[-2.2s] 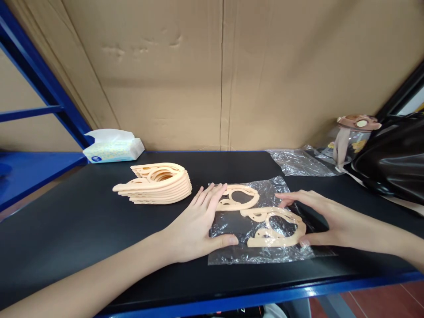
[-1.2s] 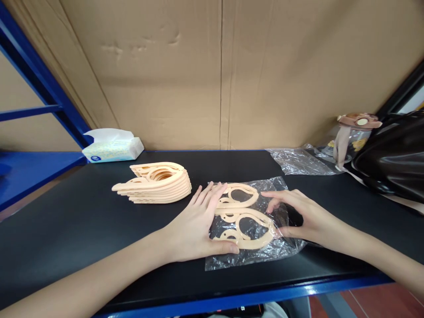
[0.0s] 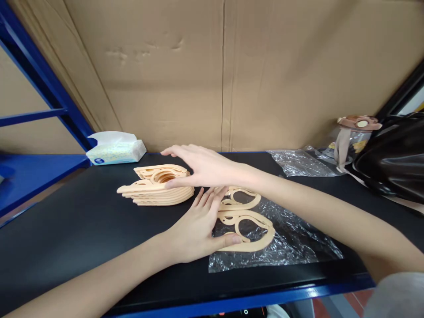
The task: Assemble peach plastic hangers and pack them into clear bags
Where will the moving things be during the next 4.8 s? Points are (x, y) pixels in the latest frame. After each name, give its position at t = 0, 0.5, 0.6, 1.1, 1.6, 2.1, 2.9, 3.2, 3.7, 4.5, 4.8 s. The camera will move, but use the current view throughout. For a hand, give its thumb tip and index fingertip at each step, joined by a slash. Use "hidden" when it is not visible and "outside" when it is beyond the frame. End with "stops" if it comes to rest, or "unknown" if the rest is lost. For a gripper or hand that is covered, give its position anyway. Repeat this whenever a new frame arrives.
peach folding hanger: (158, 178) (169, 160) (197, 152) (326, 201) (293, 202) (264, 203) (246, 206) (245, 203) stops
peach folding hanger: hidden (160, 181) (160, 181) (160, 181) (160, 181) (160, 181) (160, 181) (160, 181) (160, 181) (152, 169) (240, 164)
left hand: (242, 240)/(228, 188) (243, 240)/(230, 187) (243, 240)/(230, 187) (237, 219)/(227, 184) (238, 223)/(228, 184) (209, 205)/(227, 186) (216, 199)/(227, 190) (216, 204)/(232, 194) (244, 263)/(247, 202) (245, 264)/(245, 206) (244, 254)/(247, 205)
right hand: (164, 191)/(162, 159) (172, 176)/(168, 138) (203, 171)/(197, 130) (334, 206)/(307, 175) (301, 214)/(282, 180) (277, 216)/(269, 181) (264, 217)/(256, 188) (261, 214)/(257, 188) (276, 176)/(261, 168) (152, 186)/(153, 155) (246, 182)/(232, 142)

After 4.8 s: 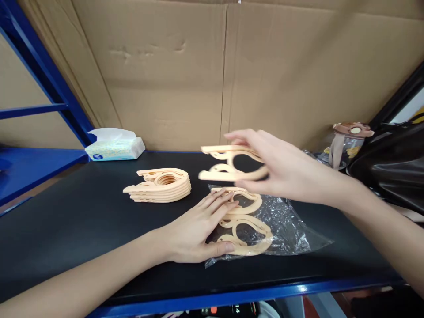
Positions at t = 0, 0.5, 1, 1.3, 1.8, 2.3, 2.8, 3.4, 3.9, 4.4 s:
peach folding hanger: (235, 163) (297, 228) (271, 232) (255, 235) (242, 235) stops
peach folding hanger: (159, 180) (159, 180) (159, 180) (159, 180) (159, 180) (159, 180) (156, 174) (325, 197) (276, 210) (259, 211)
left hand: (236, 250)/(241, 204) (237, 254)/(239, 202) (232, 275)/(239, 200) (234, 272)/(236, 200) (232, 267)/(237, 201) (230, 268)/(243, 211) (228, 269)/(242, 212) (231, 271)/(245, 212) (230, 273)/(245, 208) (236, 262)/(247, 208)
right hand: (239, 181)/(227, 142) (309, 243)/(281, 205) (300, 241)/(275, 201) (285, 251)/(264, 208) (269, 247)/(254, 203) (239, 175)/(231, 162) (154, 188)/(153, 156) (325, 209)/(303, 172) (281, 228)/(267, 184) (282, 219)/(269, 183)

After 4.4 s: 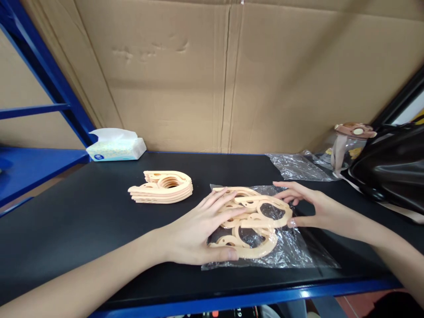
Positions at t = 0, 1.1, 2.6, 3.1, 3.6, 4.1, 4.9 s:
clear plastic bag: (265, 229) (260, 226) (256, 219) (243, 211) (242, 212) (242, 212) (228, 167)
peach folding hanger: (262, 212) (240, 212) hidden hidden hidden hidden hidden
left hand: (240, 264)/(251, 209) (236, 248)/(251, 210) (258, 241)/(271, 217) (263, 252)/(276, 233) (259, 247)/(263, 244) (263, 235)/(268, 233) (229, 181)/(243, 175)
right hand: (287, 221)/(273, 184) (265, 216)/(259, 182) (258, 193)/(247, 180) (242, 218)/(230, 188) (237, 202)/(227, 185) (238, 201)/(229, 180) (287, 166)/(285, 162)

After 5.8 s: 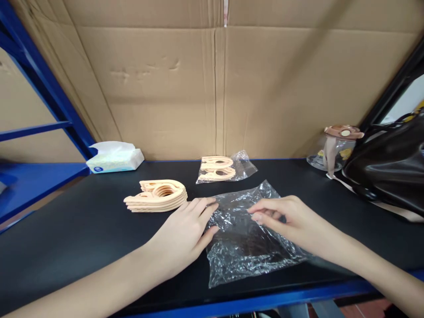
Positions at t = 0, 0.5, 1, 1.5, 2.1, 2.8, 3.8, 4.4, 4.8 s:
clear plastic bag: (252, 234) (253, 241) (246, 234) (243, 232) (244, 229) (243, 230) (240, 233) (240, 229) (240, 228)
peach folding hanger: (158, 192) (158, 192) (158, 192) (158, 192) (158, 192) (158, 192) (153, 192) (180, 164) (260, 170)
left hand: (217, 227)/(221, 209) (215, 280)/(216, 210) (214, 287)/(216, 202) (215, 277)/(215, 196) (217, 242)/(218, 199) (217, 253)/(216, 200) (215, 242)/(215, 205) stops
right hand: (255, 215)/(248, 217) (273, 212)/(268, 209) (265, 236)/(245, 211) (240, 243)/(220, 219) (242, 249)/(222, 214) (270, 217)/(250, 202) (139, 210)/(151, 186) (177, 179)/(175, 154) (258, 184)/(253, 156)

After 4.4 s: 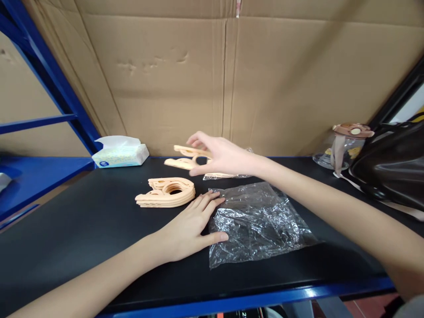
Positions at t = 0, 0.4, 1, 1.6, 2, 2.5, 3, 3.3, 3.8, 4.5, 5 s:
peach folding hanger: (193, 158) (272, 167) (294, 199) (282, 205) (275, 204) (254, 202) (246, 202) (240, 200) (235, 201) stops
right hand: (191, 173)/(188, 148) (272, 180)/(265, 152) (303, 210)/(277, 187) (290, 219)/(273, 200) (289, 216)/(282, 199) (276, 209)/(278, 201) (269, 207)/(272, 199) (261, 206)/(266, 196) (259, 205)/(264, 193) (273, 179)/(272, 173) (272, 178)/(272, 174)

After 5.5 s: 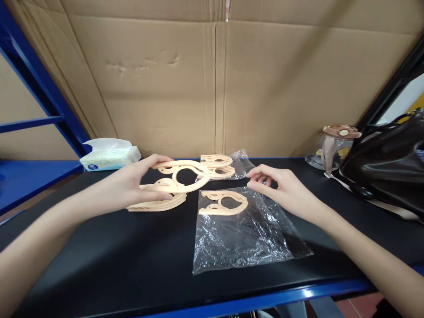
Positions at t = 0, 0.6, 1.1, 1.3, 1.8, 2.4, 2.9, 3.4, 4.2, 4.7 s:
peach folding hanger: (178, 176) (228, 189) (226, 190) (226, 192) (234, 196) (290, 202) (263, 223) (252, 228) (231, 232) (230, 232)
left hand: (176, 191)/(173, 165) (219, 209)/(219, 174) (214, 208)/(217, 175) (211, 207)/(215, 176) (220, 220)/(223, 176) (199, 255)/(211, 197) (202, 254)/(212, 197) (201, 256)/(212, 199) (203, 256)/(214, 197) (166, 204)/(174, 174)
right hand: (249, 183)/(247, 180) (245, 185)/(244, 192) (244, 187)/(241, 194) (243, 189)/(242, 196) (243, 212)/(231, 178) (304, 209)/(276, 182) (279, 240)/(261, 211) (279, 236)/(260, 210) (260, 231)/(253, 212) (265, 203)/(255, 186)

